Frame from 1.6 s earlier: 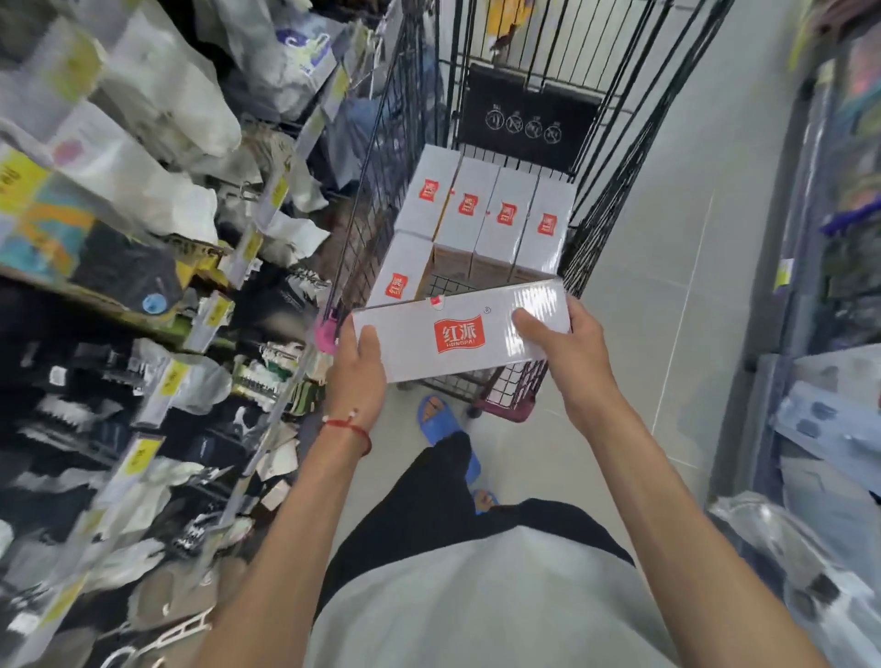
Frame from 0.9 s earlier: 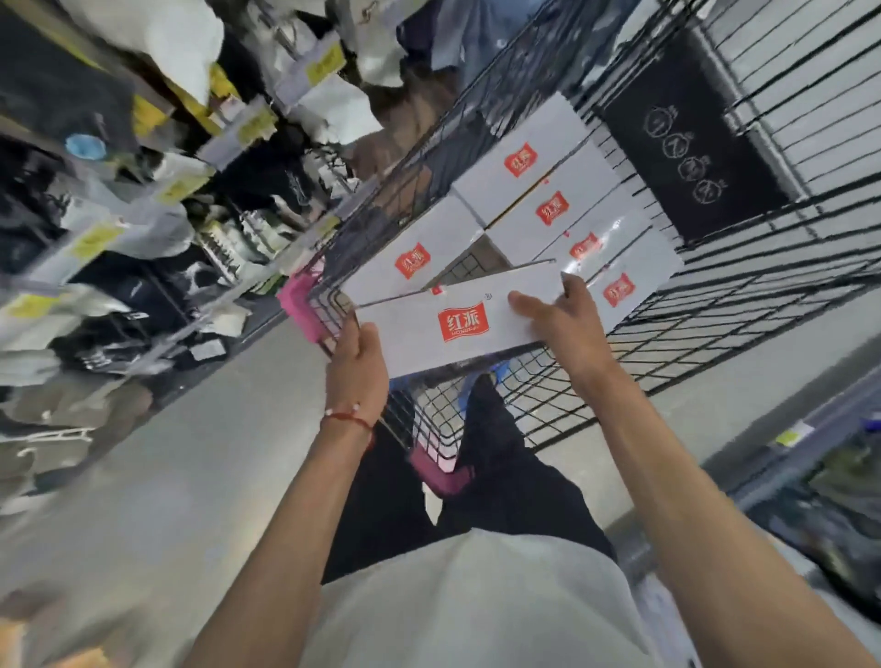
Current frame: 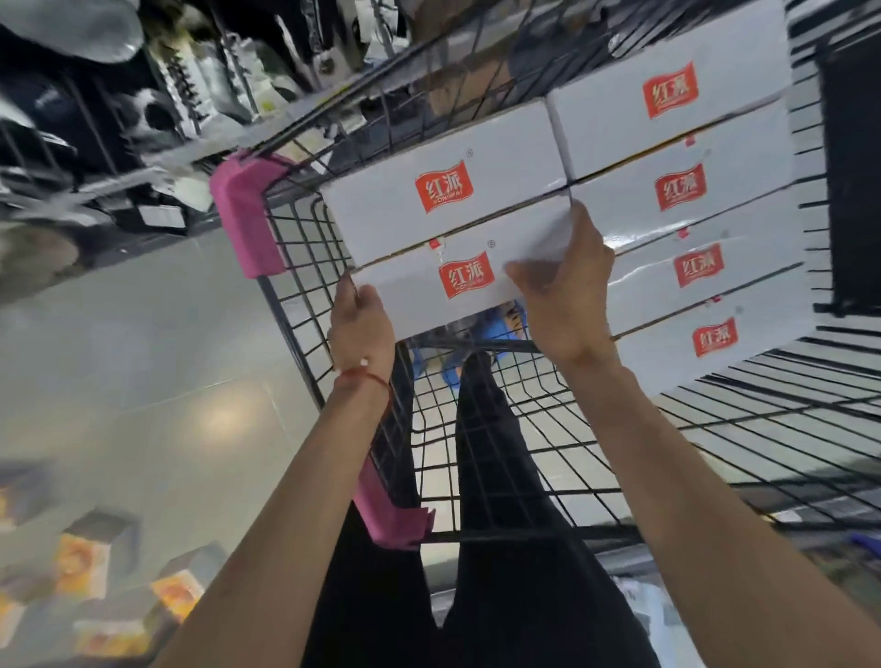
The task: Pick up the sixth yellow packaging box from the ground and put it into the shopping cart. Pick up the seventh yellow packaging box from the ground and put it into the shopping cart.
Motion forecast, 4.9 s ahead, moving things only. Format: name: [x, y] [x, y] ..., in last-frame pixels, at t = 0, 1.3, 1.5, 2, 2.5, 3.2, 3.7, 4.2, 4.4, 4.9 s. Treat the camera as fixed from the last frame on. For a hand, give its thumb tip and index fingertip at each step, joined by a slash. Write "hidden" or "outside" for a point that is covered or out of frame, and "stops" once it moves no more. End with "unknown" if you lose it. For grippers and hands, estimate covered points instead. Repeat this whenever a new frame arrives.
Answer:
yellow and white snack box: [465, 273] [476, 262] [473, 261] [476, 259] [476, 259] [476, 259] hidden hidden hidden hidden
left hand: [360, 290]/[359, 272] [377, 296]/[369, 247] [368, 317]/[373, 261] [299, 467]/[308, 432] outside outside outside outside outside outside
right hand: [505, 265]/[562, 207] [455, 280]/[464, 273] [442, 317]/[440, 300] [412, 444]/[413, 415] outside outside outside outside outside outside

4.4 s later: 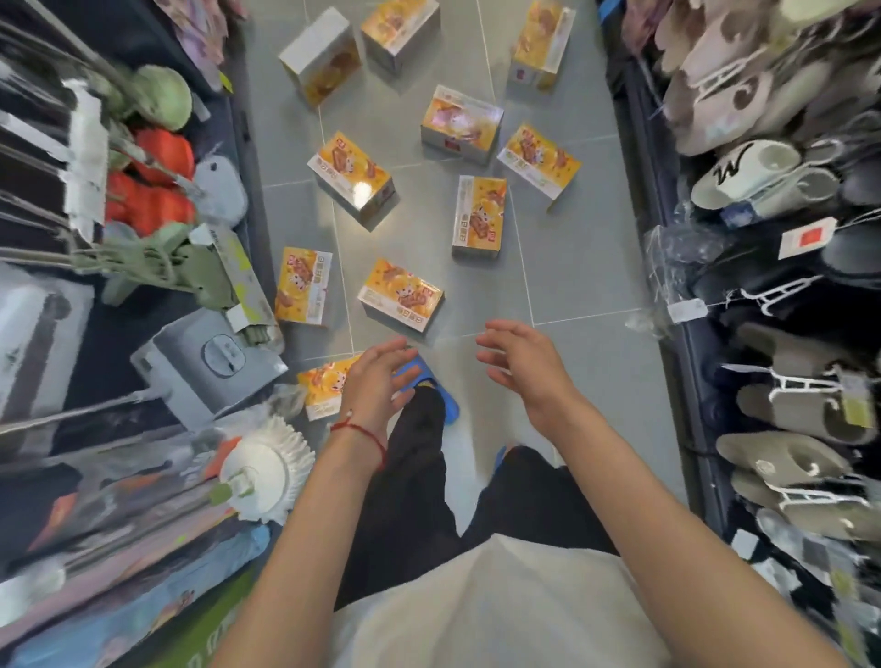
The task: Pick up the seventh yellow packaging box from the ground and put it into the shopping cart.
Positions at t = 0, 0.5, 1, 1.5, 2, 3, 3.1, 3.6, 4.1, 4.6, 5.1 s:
yellow and white snack box: [401, 295] [401, 295] [401, 295] [401, 300] [404, 300] [447, 204] [453, 195] [483, 200] [571, 334] [677, 659] outside
left hand: [404, 355]/[411, 344] [369, 291]/[375, 289] [371, 294]/[373, 293] [379, 273]/[374, 280] [384, 269]/[376, 278] [386, 193]/[389, 189] [393, 176]/[396, 173] [433, 165]/[421, 145] [551, 270]/[546, 242] [707, 628]/[718, 582] outside
right hand: [490, 336]/[484, 325] [441, 277]/[441, 274] [433, 297]/[426, 298] [430, 279]/[429, 302] [430, 280]/[425, 293] [484, 175]/[506, 165] [497, 166]/[520, 153] [536, 193]/[579, 176] [619, 378]/[655, 380] outside outside

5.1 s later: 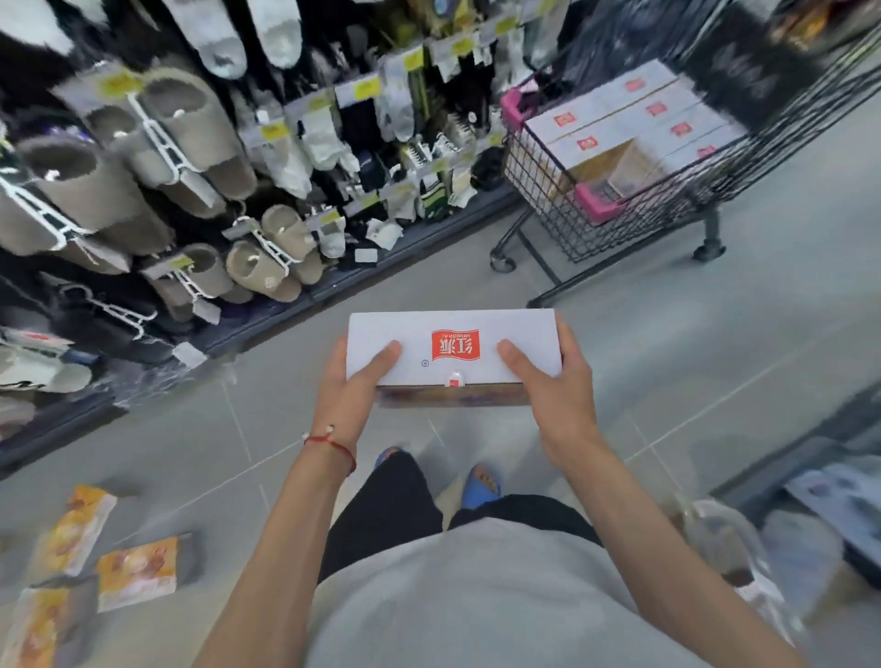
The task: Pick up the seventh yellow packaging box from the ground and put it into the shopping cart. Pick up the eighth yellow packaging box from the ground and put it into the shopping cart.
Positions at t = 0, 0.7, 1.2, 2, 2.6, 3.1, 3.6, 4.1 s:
yellow and white snack box: [453, 354] [623, 151] [665, 67] [655, 103] [621, 156] [619, 155] [629, 118] [660, 105]
left hand: [395, 344]/[383, 330] [564, 138]/[559, 136] [612, 58]/[597, 56] [618, 116]/[601, 135] [588, 175]/[564, 187] [582, 178]/[570, 186] [595, 149]/[598, 139] [607, 148]/[601, 146]
right hand: [504, 344]/[528, 313] [664, 160]/[682, 153] [704, 71]/[733, 65] [671, 109]/[673, 95] [643, 155]/[640, 142] [643, 161]/[637, 147] [641, 140]/[631, 136] [644, 129]/[628, 125]

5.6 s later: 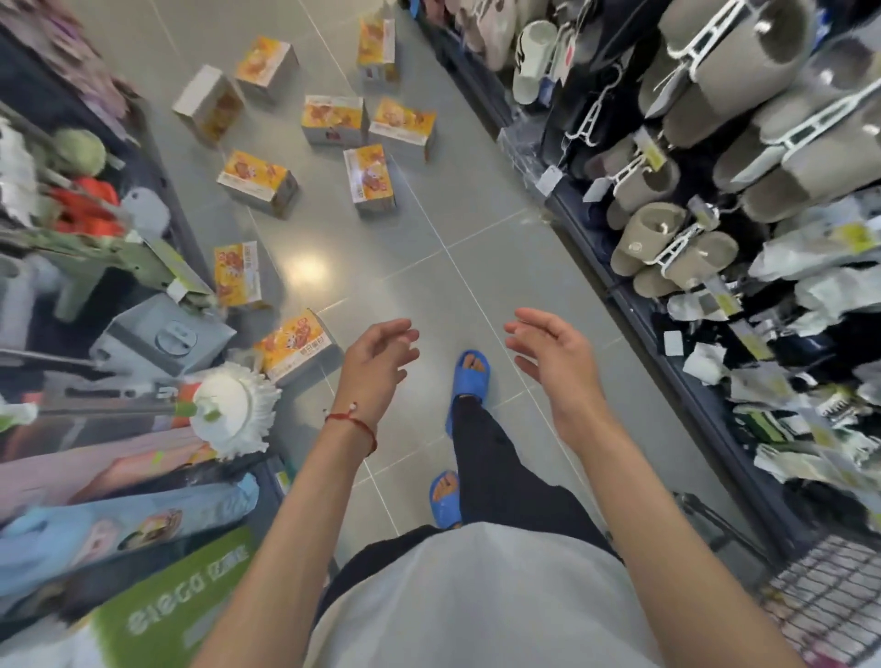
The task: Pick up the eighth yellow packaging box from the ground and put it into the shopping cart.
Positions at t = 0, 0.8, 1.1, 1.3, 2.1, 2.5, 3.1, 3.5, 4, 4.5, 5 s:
yellow and white snack box: [369, 178] [369, 178] [369, 178] [369, 178] [369, 178] [369, 178] [369, 178] [370, 182] [361, 160] [351, 83] outside
left hand: [402, 340]/[414, 324] [319, 91]/[325, 89] [290, 28]/[299, 24] outside [313, 0]/[316, 2] [321, 59]/[327, 69] [360, 138]/[356, 141] [380, 147]/[374, 153] [376, 114]/[369, 131] [354, 26]/[354, 41] outside
right hand: [520, 336]/[515, 317] [399, 76]/[395, 72] [368, 25]/[368, 28] [362, 1]/[365, 6] [360, 7]/[360, 2] [360, 84]/[357, 86] [376, 178]/[371, 183] [397, 188]/[382, 188] [387, 157]/[382, 176] [377, 71]/[384, 99] outside/[400, 20]

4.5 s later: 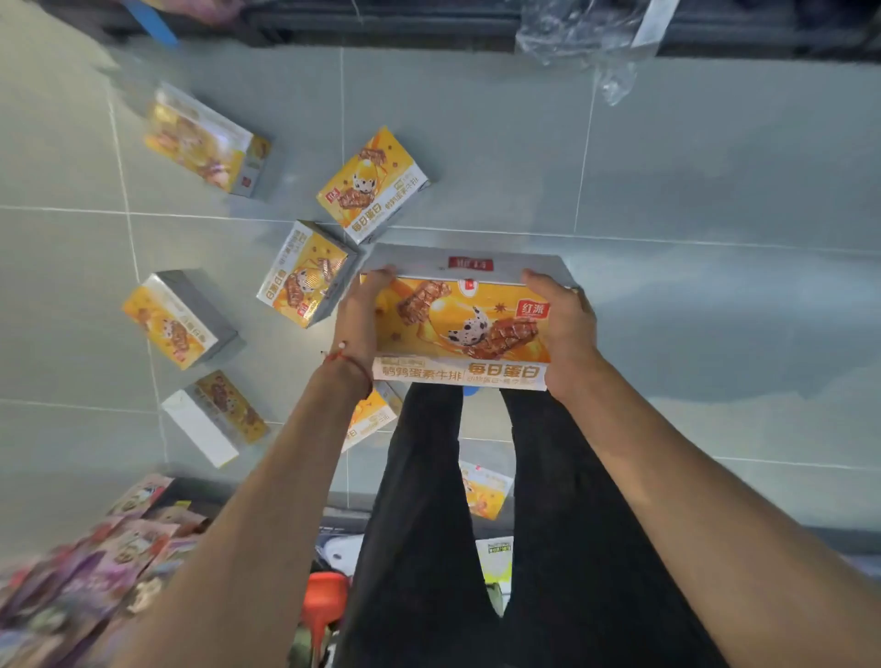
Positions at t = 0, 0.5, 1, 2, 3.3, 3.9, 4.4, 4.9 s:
yellow and white snack box: [465, 318] [583, 335] [784, 368] outside hidden hidden outside outside
left hand: [397, 268]/[399, 272] [471, 312]/[449, 236] [759, 247]/[687, 130] outside unknown
right hand: [515, 277]/[532, 280] [710, 341]/[771, 279] outside outside unknown

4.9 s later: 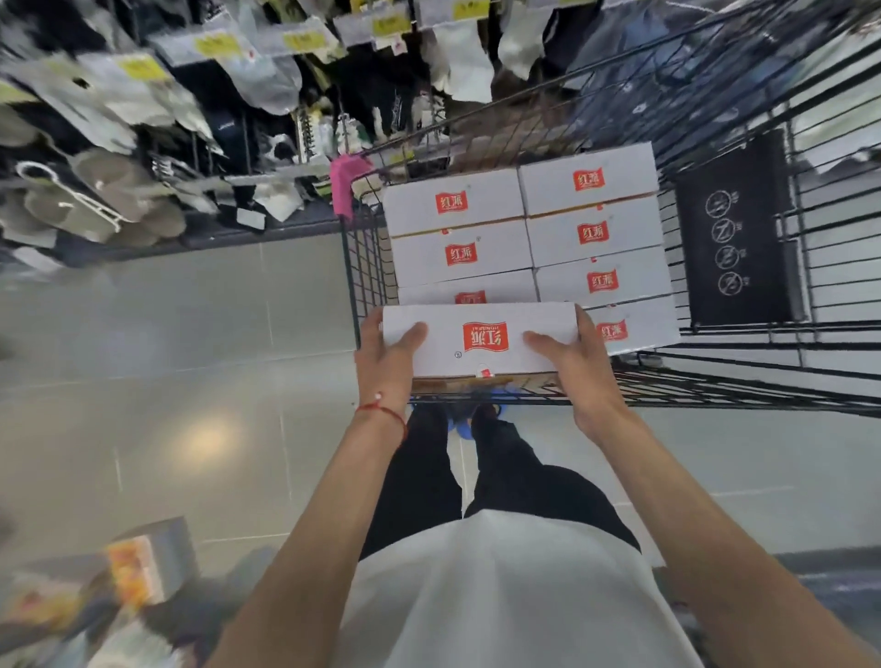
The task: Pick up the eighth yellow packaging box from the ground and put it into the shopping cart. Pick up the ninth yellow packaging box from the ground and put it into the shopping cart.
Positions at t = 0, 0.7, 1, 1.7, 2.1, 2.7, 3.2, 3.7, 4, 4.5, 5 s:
yellow and white snack box: [480, 340] [493, 336] [486, 344] [477, 354] [474, 351] [462, 363] [462, 363] [462, 363] [462, 363] hidden hidden
left hand: [418, 327]/[389, 309] [435, 325]/[417, 311] [429, 337]/[424, 333] [436, 348]/[422, 346] [432, 350]/[417, 345] [389, 372]/[394, 348] [334, 449]/[331, 425] [114, 656]/[109, 637] outside outside outside
right hand: [528, 330]/[560, 300] [534, 322]/[554, 302] [522, 339]/[550, 315] [531, 356]/[541, 333] [526, 356]/[537, 333] [502, 352]/[498, 335] [423, 388]/[413, 372] [170, 556]/[160, 545] [23, 652]/[15, 643] outside outside

